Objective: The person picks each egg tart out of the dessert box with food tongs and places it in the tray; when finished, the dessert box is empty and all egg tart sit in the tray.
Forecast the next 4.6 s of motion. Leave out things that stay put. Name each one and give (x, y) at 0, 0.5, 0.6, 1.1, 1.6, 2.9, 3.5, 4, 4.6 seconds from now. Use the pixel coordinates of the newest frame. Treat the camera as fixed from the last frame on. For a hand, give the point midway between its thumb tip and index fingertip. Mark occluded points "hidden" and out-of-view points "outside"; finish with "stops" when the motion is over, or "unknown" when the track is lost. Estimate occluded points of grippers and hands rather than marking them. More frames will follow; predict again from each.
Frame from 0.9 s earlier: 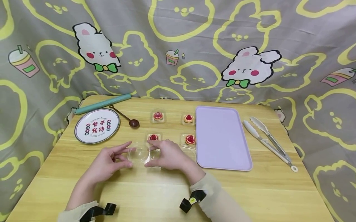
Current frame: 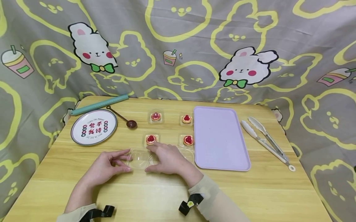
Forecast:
left hand: (130, 161) (130, 161) (130, 160) (131, 156) (125, 139) (152, 115) (155, 116) (157, 117) (159, 118)
right hand: (145, 159) (147, 162) (147, 161) (148, 157) (157, 144) (161, 115) (160, 116) (162, 117) (163, 119)

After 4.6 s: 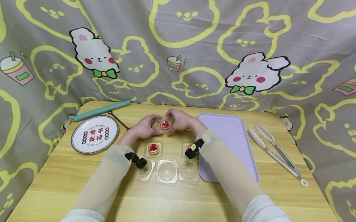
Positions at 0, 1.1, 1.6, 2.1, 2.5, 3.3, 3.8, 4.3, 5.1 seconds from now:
clear plastic dome lid: (162, 124) (162, 125) (163, 125) (162, 123) (164, 123) (169, 133) (173, 135) (173, 135) (176, 143)
left hand: (162, 125) (162, 128) (161, 129) (155, 125) (153, 124) (164, 132) (164, 134) (166, 132) (170, 142)
right hand: (166, 125) (165, 126) (166, 126) (165, 124) (167, 124) (175, 133) (180, 135) (181, 135) (181, 142)

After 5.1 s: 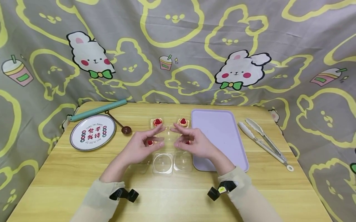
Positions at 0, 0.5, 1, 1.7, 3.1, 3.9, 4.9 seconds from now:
clear plastic dome lid: (169, 134) (166, 137) (153, 140) (126, 154) (120, 159) stops
left hand: (164, 135) (162, 136) (148, 140) (118, 150) (107, 157) (138, 139) (179, 138)
right hand: (173, 134) (172, 136) (158, 140) (130, 149) (127, 153) (168, 130) (231, 124)

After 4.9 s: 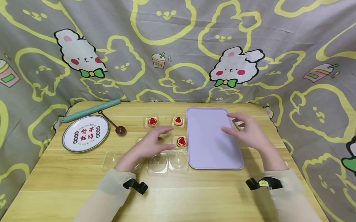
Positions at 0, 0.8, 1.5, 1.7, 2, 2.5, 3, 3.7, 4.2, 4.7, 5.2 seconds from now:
white-tipped food tongs: (241, 126) (241, 126) (258, 136) (258, 137) (258, 134) (249, 132) (227, 136) (204, 135) (197, 134) (193, 133) (193, 136)
right hand: (225, 122) (259, 134) (258, 138) (259, 138) (261, 135) (253, 132) (233, 134) (211, 136) (206, 135) (202, 136) (202, 137)

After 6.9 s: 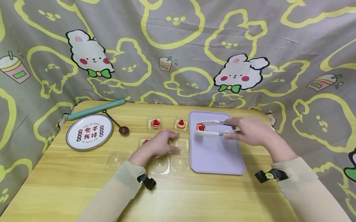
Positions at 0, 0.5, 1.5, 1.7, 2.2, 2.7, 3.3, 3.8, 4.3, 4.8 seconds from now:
white-tipped food tongs: (224, 129) (232, 129) (231, 132) (229, 131) (229, 130) (230, 129) (206, 128) (188, 132) (172, 136) (170, 135)
egg tart with red topping: (201, 128) (210, 126) (210, 127) (208, 127) stops
left hand: (180, 142) (180, 142) (180, 142) (180, 142) (180, 142) (175, 138) (150, 138) (145, 143) stops
right hand: (226, 133) (234, 132) (232, 135) (229, 133) (231, 131) (230, 129) (207, 130) (187, 134) (171, 137) (169, 138)

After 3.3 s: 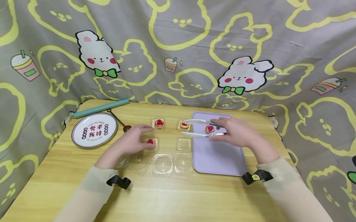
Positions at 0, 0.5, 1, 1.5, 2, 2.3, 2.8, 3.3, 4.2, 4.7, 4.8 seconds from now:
white-tipped food tongs: (210, 129) (192, 132) (176, 135) (174, 135) (171, 134) (171, 135) (175, 134) (194, 128) (238, 126) (246, 131) (246, 132)
egg tart with red topping: (150, 143) (150, 143) (150, 143) (150, 143) (150, 142) (150, 142) (153, 139) (171, 129) (216, 122) (224, 128) (225, 128)
left hand: (154, 138) (149, 142) stops
right hand: (211, 131) (191, 134) (175, 137) (173, 137) (171, 139) (171, 139) (175, 137) (194, 131) (241, 130) (248, 136) (249, 137)

